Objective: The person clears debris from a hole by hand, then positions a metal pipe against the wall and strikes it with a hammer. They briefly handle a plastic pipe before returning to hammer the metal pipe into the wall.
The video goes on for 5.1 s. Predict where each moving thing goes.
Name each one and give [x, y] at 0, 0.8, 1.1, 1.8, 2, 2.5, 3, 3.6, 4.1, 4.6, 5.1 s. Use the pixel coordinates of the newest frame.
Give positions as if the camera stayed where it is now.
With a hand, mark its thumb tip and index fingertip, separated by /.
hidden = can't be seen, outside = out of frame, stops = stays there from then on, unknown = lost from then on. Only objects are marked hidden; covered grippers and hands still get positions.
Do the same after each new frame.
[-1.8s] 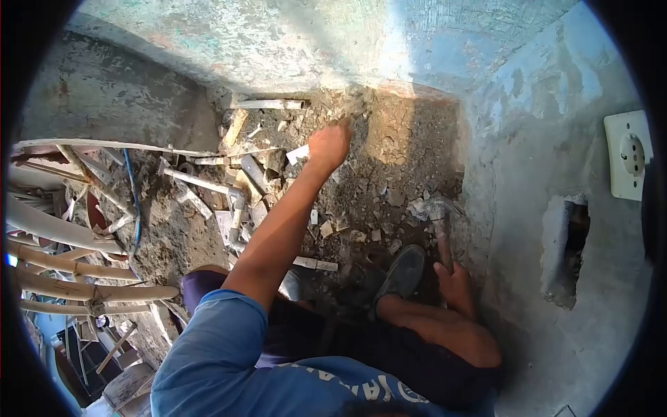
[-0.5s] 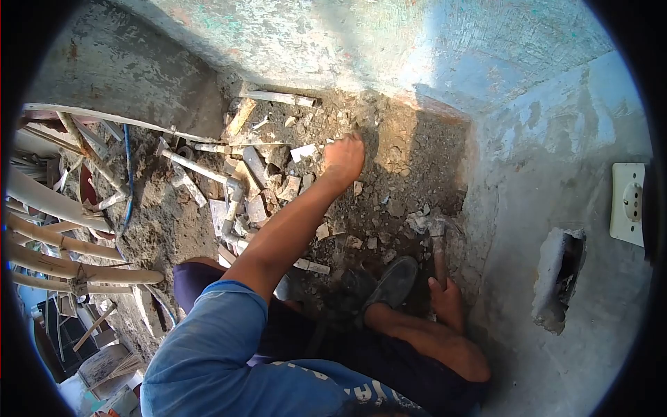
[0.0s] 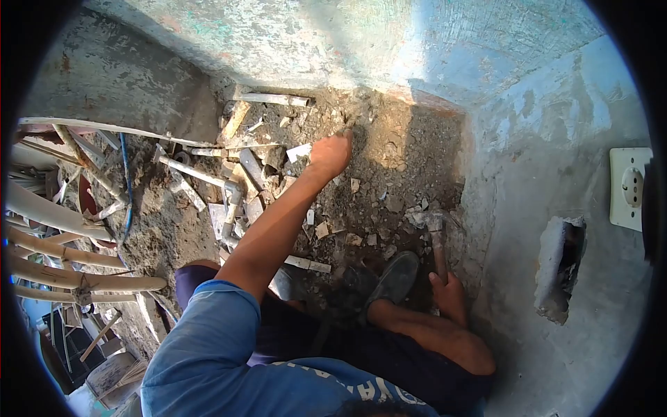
claw hammer with wooden handle: [439, 251] [438, 252] [438, 252] [439, 253] [437, 252] [436, 253] [442, 252] [448, 249] [461, 240] [488, 158] [302, 27]
short metal rod (chisel): [347, 132] [354, 146] [384, 156] [383, 137] [393, 139] [381, 131] [380, 142] [395, 146] [320, 80] [325, 75] [326, 70]
left hand: [350, 142]/[342, 139] [355, 157]/[351, 149] [382, 173]/[385, 159] [385, 145]/[379, 138] [394, 144]/[390, 133] [382, 141]/[376, 133] [380, 155]/[378, 147] [395, 147]/[394, 141] [333, 82]/[326, 77] [333, 81]/[333, 76] [334, 77]/[332, 70]
right hand: [432, 274]/[435, 283] [431, 273]/[435, 282] [431, 275]/[435, 284] [432, 274]/[436, 284] [431, 276]/[435, 285] [430, 273]/[433, 282] [432, 273]/[435, 283] [439, 268]/[442, 279] [450, 262]/[452, 272] [467, 198]/[472, 205] [306, 67]/[339, 82]

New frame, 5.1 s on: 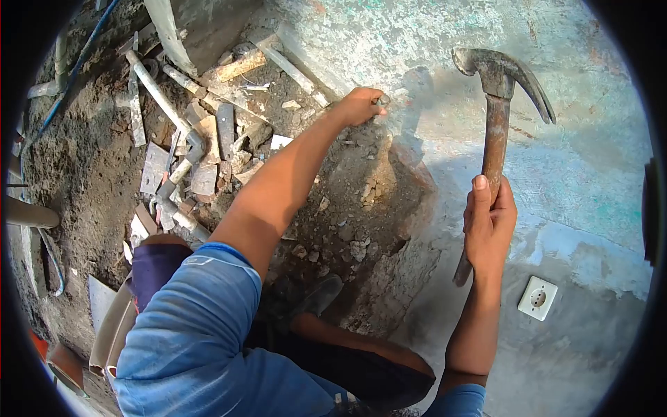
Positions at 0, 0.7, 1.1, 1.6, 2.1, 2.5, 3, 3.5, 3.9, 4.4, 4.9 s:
claw hammer with wooden handle: [495, 146] [429, 101] [502, 71] [548, 81] [558, 86] [480, 100] [575, 265] [566, 325] [566, 348] [516, 224] [436, 146]
short metal rod (chisel): [380, 101] [377, 101] [381, 107] [382, 112] [381, 113] [388, 116] [375, 87] [373, 99] [380, 109] [370, 113] [378, 113]
left hand: [383, 112]/[384, 104] [387, 113]/[376, 110] [390, 120]/[376, 115] [390, 126]/[383, 114] [390, 126]/[376, 121] [392, 126]/[386, 118] [384, 99]/[379, 94] [382, 112]/[375, 107] [389, 119]/[385, 110] [378, 121]/[371, 110] [384, 127]/[379, 113]
right hand: [480, 176]/[474, 191] [425, 126]/[441, 141] [470, 101]/[478, 128] [505, 112]/[498, 132] [497, 111]/[492, 132] [463, 123]/[469, 143] [565, 248]/[556, 239] [578, 342]/[574, 321] [576, 354]/[574, 338] [494, 220]/[490, 233] [426, 165]/[435, 166]

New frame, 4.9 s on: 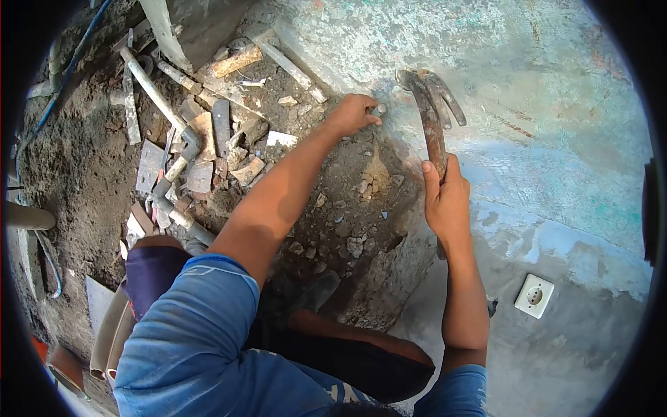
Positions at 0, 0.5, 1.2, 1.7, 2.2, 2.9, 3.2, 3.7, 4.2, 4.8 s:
claw hammer with wooden handle: [435, 144] [511, 172] [420, 141] [434, 144] [428, 145] [603, 133] [421, 143] [416, 137] [413, 146] [432, 120]
short metal rod (chisel): [376, 109] [379, 117] [385, 123] [376, 111] [373, 110] [371, 107] [366, 105] [366, 106] stops
left hand: [382, 124]/[376, 109] [381, 130]/[378, 115] [384, 132]/[383, 119] [377, 120]/[369, 111] [378, 122]/[376, 109] [374, 120]/[364, 114] [369, 120]/[364, 111] [371, 113]/[363, 105] [372, 126]/[369, 116] [372, 128]/[370, 118]
right hand: [425, 164]/[433, 164] [477, 178]/[463, 167] [415, 154]/[427, 166] [427, 156]/[435, 169] [421, 156]/[430, 170] [601, 115]/[570, 128] [419, 151]/[431, 167] [414, 143]/[428, 156] [409, 153]/[424, 164] [420, 130]/[434, 148]

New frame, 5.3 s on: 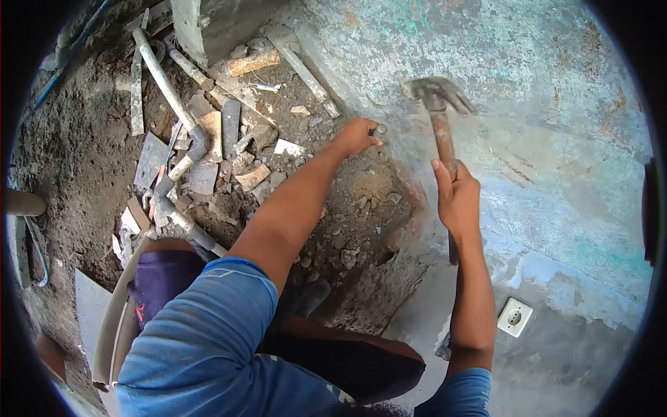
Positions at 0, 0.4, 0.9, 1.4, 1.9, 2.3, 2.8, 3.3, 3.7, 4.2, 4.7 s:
claw hammer with wooden handle: [445, 151] [411, 176] [589, 311] [576, 328] [440, 190] [446, 178] [528, 190] [563, 213] [602, 185] [589, 162] [544, 134]
right hand: [437, 163]/[445, 180] [410, 188]/[423, 193] [595, 320]/[592, 298] [590, 292]/[577, 293] [434, 215]/[446, 226] [427, 192]/[437, 202] [481, 168]/[476, 184] [520, 170]/[508, 187] [569, 152]/[560, 182] [541, 150]/[537, 177] [501, 154]/[503, 175]

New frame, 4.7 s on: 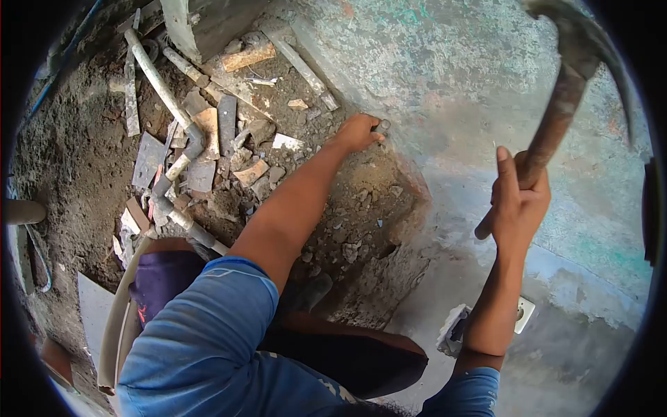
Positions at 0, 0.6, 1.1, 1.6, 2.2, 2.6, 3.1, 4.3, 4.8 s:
claw hammer with wooden handle: [550, 130] [609, 178] [584, 127] [578, 127] [623, 180] [511, 123] [470, 128] [532, 317] [533, 305]
short metal rod (chisel): [380, 127] [378, 127] [379, 127] [378, 127] [376, 127] [376, 128] [374, 127] [362, 115] [363, 142]
left hand: [382, 139]/[376, 130] [379, 137]/[377, 128] [382, 141]/[376, 131] [378, 139]/[378, 132] [378, 138]/[375, 129] [381, 137]/[377, 129] [378, 137]/[377, 128] [374, 120]/[363, 120] [366, 142]/[356, 136]
right hand: [505, 150]/[507, 172] [580, 134]/[572, 170] [527, 134]/[525, 157] [526, 139]/[524, 161] [576, 133]/[567, 159] [488, 156]/[495, 163] [460, 164]/[469, 168] [517, 294]/[508, 294] [516, 289]/[507, 293]

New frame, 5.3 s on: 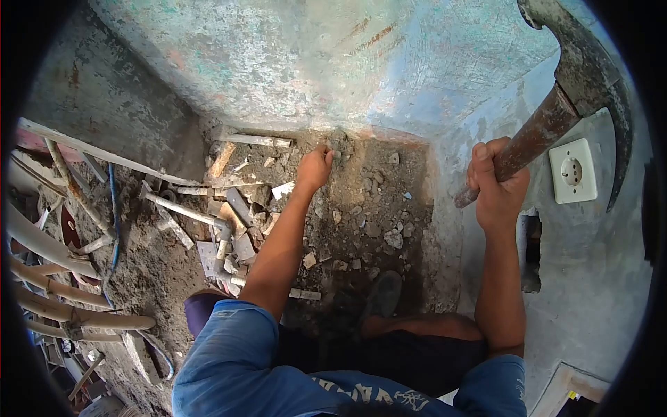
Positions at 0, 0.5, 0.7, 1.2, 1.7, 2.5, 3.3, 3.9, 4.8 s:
claw hammer with wooden handle: [539, 131] hidden hidden [524, 177] [465, 154] [461, 158] [457, 161] [444, 165] [329, 157]
short metal rod (chisel): [329, 153] [266, 141] [272, 140] [302, 132] [283, 141] [309, 153] [332, 164] [316, 171] [317, 169]
left hand: [333, 152]/[327, 155] [275, 133]/[271, 139] [280, 133]/[275, 136] [303, 132]/[296, 127] [286, 142]/[281, 139] [311, 154]/[309, 149] [330, 168]/[327, 164] [326, 170]/[318, 168] [326, 166]/[324, 172]

